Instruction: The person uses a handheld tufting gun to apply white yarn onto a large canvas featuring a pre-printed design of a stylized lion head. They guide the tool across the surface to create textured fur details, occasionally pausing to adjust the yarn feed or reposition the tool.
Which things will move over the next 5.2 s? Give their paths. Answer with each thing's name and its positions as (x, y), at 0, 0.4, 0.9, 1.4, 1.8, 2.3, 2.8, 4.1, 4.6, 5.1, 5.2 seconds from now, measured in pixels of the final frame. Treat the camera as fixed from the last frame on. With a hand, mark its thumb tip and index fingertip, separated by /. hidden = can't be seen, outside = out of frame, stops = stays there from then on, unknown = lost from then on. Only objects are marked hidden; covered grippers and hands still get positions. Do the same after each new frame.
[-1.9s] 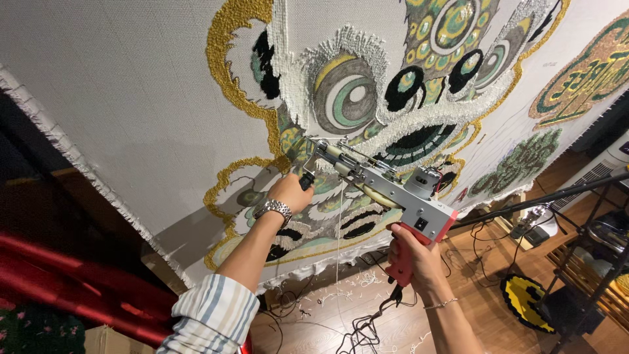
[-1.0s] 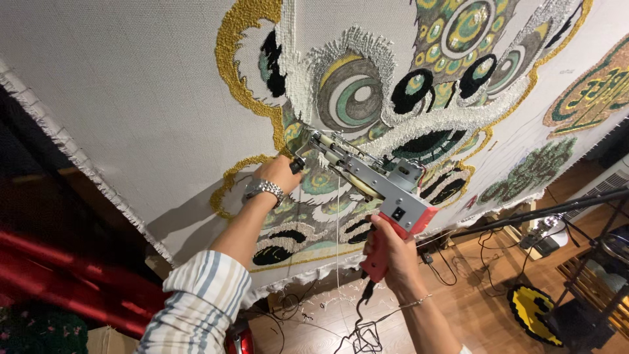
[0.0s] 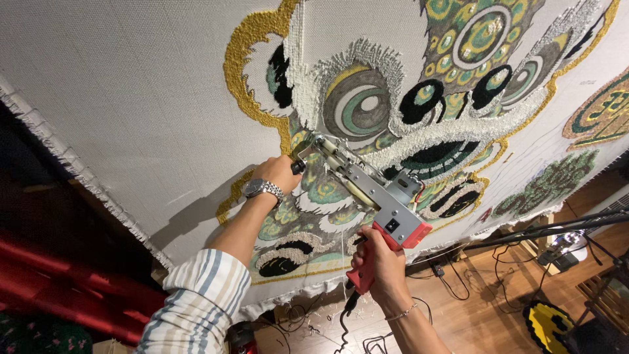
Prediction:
grey and red tufting gun: (378, 198) (380, 194) (382, 196) (381, 192) (377, 191) (378, 188) (380, 182) (383, 178) (417, 178) (452, 198) (446, 201)
white yarn strand: (344, 246) (344, 246) (344, 246) (344, 246) (344, 246) (344, 246) (344, 246) (344, 246) (365, 239) (373, 266) (368, 273)
left hand: (298, 179)/(289, 174) (302, 176)/(292, 172) (302, 177)/(295, 174) (305, 172)/(296, 172) (306, 170)/(296, 169) (307, 165)/(296, 165) (304, 160)/(294, 159) (306, 155)/(298, 148) (350, 167)/(347, 157) (373, 188)/(373, 191) (369, 190)/(371, 191)
right hand: (367, 228)/(363, 233) (369, 227)/(363, 231) (370, 227)/(369, 230) (371, 226)/(373, 229) (373, 223)/(379, 220) (374, 219)/(382, 213) (373, 216)/(379, 217) (376, 212)/(381, 219) (415, 222)/(413, 219) (453, 245)/(438, 231) (449, 247)/(434, 235)

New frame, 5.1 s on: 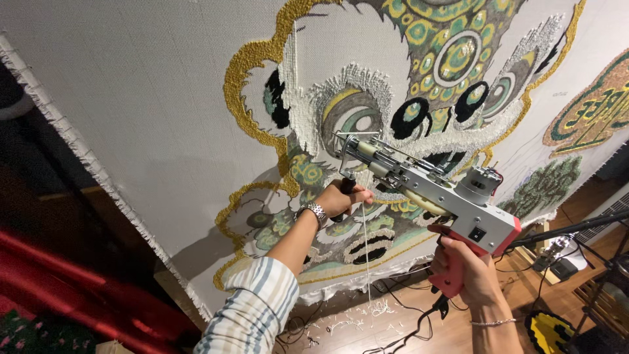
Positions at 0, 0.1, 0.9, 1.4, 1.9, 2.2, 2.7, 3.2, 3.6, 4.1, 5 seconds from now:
grey and red tufting gun: (442, 199) (437, 202) (409, 214) (410, 215) (405, 213) (400, 208) (375, 204) (378, 207) (377, 203) (376, 201) (373, 199)
white yarn strand: (367, 246) (362, 250) (339, 261) (334, 261) (331, 257) (329, 253) (350, 218) (350, 218) hidden hidden hidden
left hand: (369, 193)/(370, 196) (365, 195)/(368, 196) (339, 217)/(342, 223) (341, 217)/(341, 222) (339, 214)/(334, 220) (336, 208)/(330, 211) (318, 192)/(302, 197) (311, 185)/(301, 190) (312, 183)/(301, 186) (313, 180)/(301, 185) (315, 174)/(301, 185)
right hand: (445, 241)/(431, 230) (441, 244)/(427, 233) (412, 250)/(399, 246) (413, 250)/(399, 247) (408, 246)/(394, 244) (400, 241)/(388, 240) (367, 234)/(361, 233) (367, 233)/(362, 240) (368, 231)/(366, 237) (367, 231)/(368, 238) (370, 229)/(378, 219)

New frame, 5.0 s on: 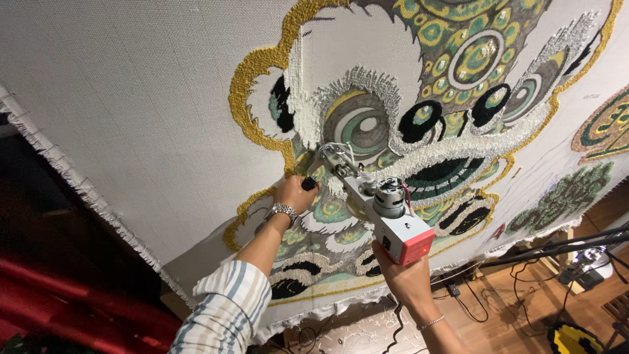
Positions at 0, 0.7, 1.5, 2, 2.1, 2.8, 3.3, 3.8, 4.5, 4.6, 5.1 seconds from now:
grey and red tufting gun: (380, 210) (383, 204) (379, 199) (384, 198) (384, 197) (425, 198) (450, 208) (443, 219) (422, 232) (422, 233) (417, 229)
white yarn strand: hidden hidden hidden hidden hidden (350, 257) (364, 258) (347, 258) (337, 275) stops
left hand: (321, 183)/(307, 194) (321, 175)/(309, 185) (319, 172)/(311, 178) (322, 166)/(307, 181) (322, 166)/(307, 181) (366, 183)/(360, 177) (378, 192)/(376, 200) (372, 204)/(372, 202) (348, 226)/(349, 234) (346, 227)/(348, 235) (346, 224)/(343, 228)
right hand: (376, 244)/(385, 234) (378, 237)/(386, 228) (376, 233)/(382, 220) (379, 231)/(386, 222) (379, 231)/(386, 220) (424, 240)/(417, 230) (453, 253)/(442, 241) (445, 263)/(432, 251) (423, 273)/(411, 266) (423, 272)/(411, 265) (418, 268)/(413, 264)

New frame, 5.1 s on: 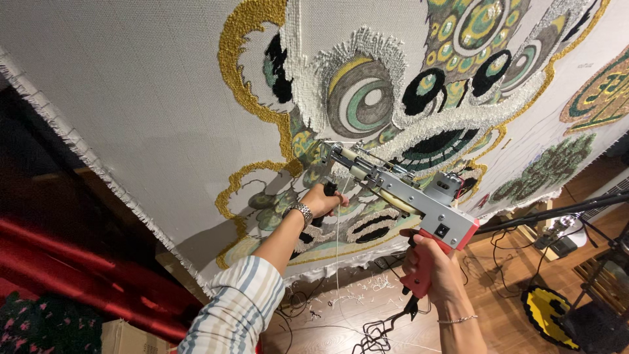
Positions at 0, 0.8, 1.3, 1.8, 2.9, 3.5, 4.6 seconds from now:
grey and red tufting gun: (416, 200) (419, 204) (416, 200) (421, 201) (417, 199) (393, 188) (382, 188)
white yarn strand: (337, 246) (341, 248) (338, 248) (338, 248) (334, 244) (324, 242) (324, 242)
left hand: (342, 196)/(339, 201) (346, 197)/(347, 203) (344, 197)/(344, 200) (349, 198)/(344, 205) (344, 195)/(336, 205) (333, 180)/(319, 183) (324, 168)/(307, 177)
right hand: (418, 238)/(412, 235) (423, 242)/(407, 239) (421, 238)/(403, 236) (426, 239)/(406, 238) (420, 236)/(402, 235) (389, 223)/(377, 223) (374, 222)/(372, 223)

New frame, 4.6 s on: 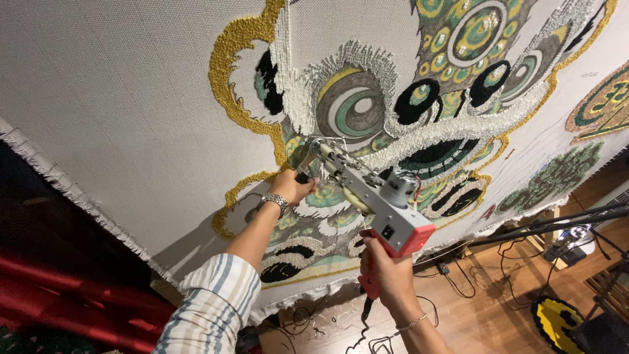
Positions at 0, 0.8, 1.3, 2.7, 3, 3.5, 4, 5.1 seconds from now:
grey and red tufting gun: (376, 202) (373, 200) (374, 198) (376, 193) (376, 192) (371, 192) (364, 189) (464, 197)
white yarn strand: (318, 259) (318, 259) (318, 259) (318, 259) (318, 259) (318, 259) hidden (390, 240)
left hand: (319, 182)/(302, 191) (312, 179)/(302, 189) (314, 175)/(304, 185) (318, 168)/(304, 179) (318, 165)/(307, 177) (318, 161)/(309, 173) (321, 154)/(308, 171) (387, 185)/(388, 188)
right hand: (368, 238)/(366, 239) (363, 238)/(362, 242) (365, 236)/(363, 239) (372, 227)/(372, 228) (372, 226)/(373, 229) (371, 228)/(376, 216) (368, 231)/(374, 220) (477, 246)/(460, 224)

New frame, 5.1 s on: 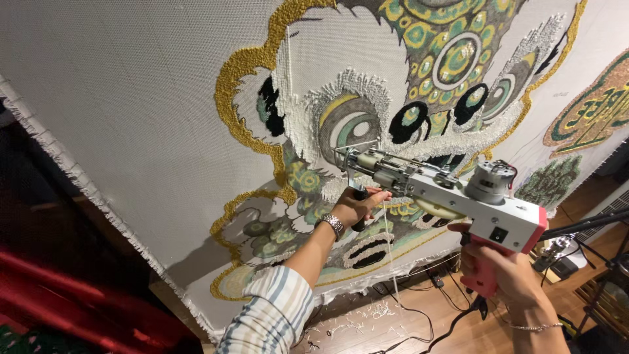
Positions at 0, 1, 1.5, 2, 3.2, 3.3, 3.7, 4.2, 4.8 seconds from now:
grey and red tufting gun: (457, 204) (376, 198) (363, 228) (342, 263) (414, 226) (421, 227) (430, 232) (422, 228) (416, 224)
white yarn strand: (389, 246) (396, 269) (495, 262) (429, 119) (328, 308) (328, 308) (343, 285) (345, 270) (337, 269)
left hand: (385, 194)/(387, 198) (313, 212)/(313, 219) (303, 235)/(307, 232) (288, 257)/(288, 259) (343, 234)/(343, 238) (345, 237)/(345, 240) (354, 239)/(354, 242) (357, 219)/(351, 224) (351, 217)/(344, 226)
right hand: (471, 249)/(455, 229) (509, 331)/(518, 329) (504, 123)/(489, 124) (447, 77)/(433, 86) (439, 249)/(428, 257) (441, 251)/(427, 261) (447, 263)/(435, 268) (431, 258)/(430, 261) (423, 253)/(423, 253)

